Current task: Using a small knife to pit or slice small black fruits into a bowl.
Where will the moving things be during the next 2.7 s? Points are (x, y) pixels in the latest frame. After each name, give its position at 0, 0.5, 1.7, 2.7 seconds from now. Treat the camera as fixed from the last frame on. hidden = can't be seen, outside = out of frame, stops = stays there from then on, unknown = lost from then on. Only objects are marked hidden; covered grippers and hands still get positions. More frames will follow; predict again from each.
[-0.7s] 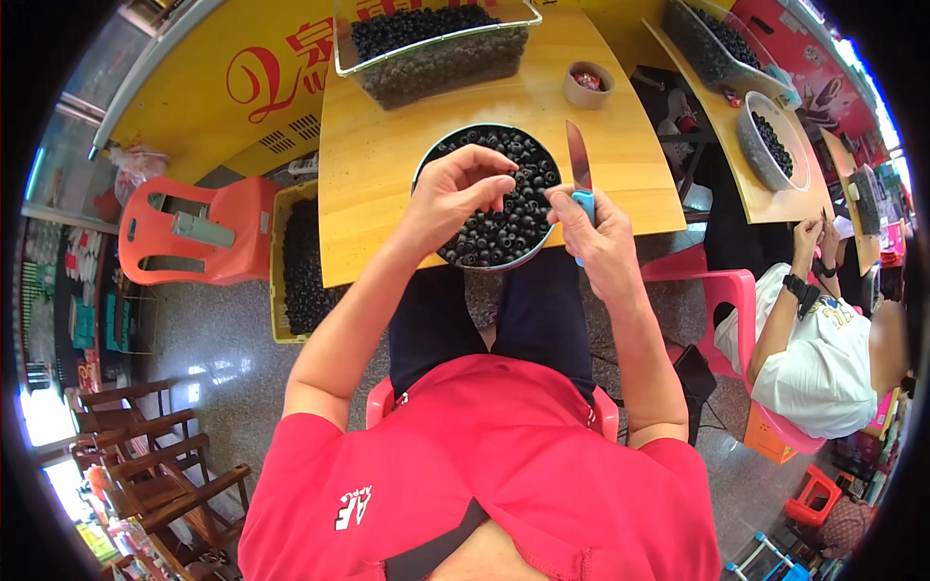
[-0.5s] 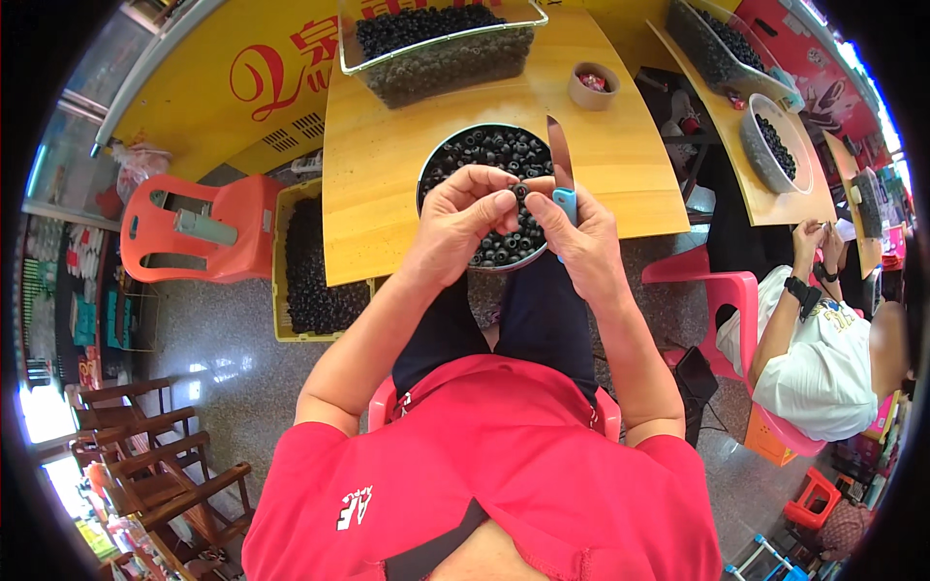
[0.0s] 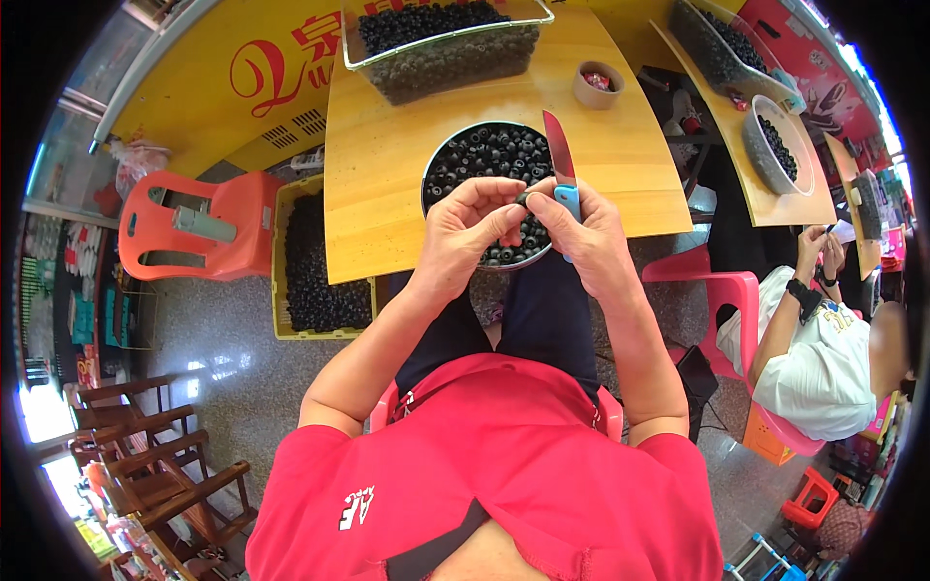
small knife with blue handle: (565, 182) (550, 181) (544, 182) (554, 188)

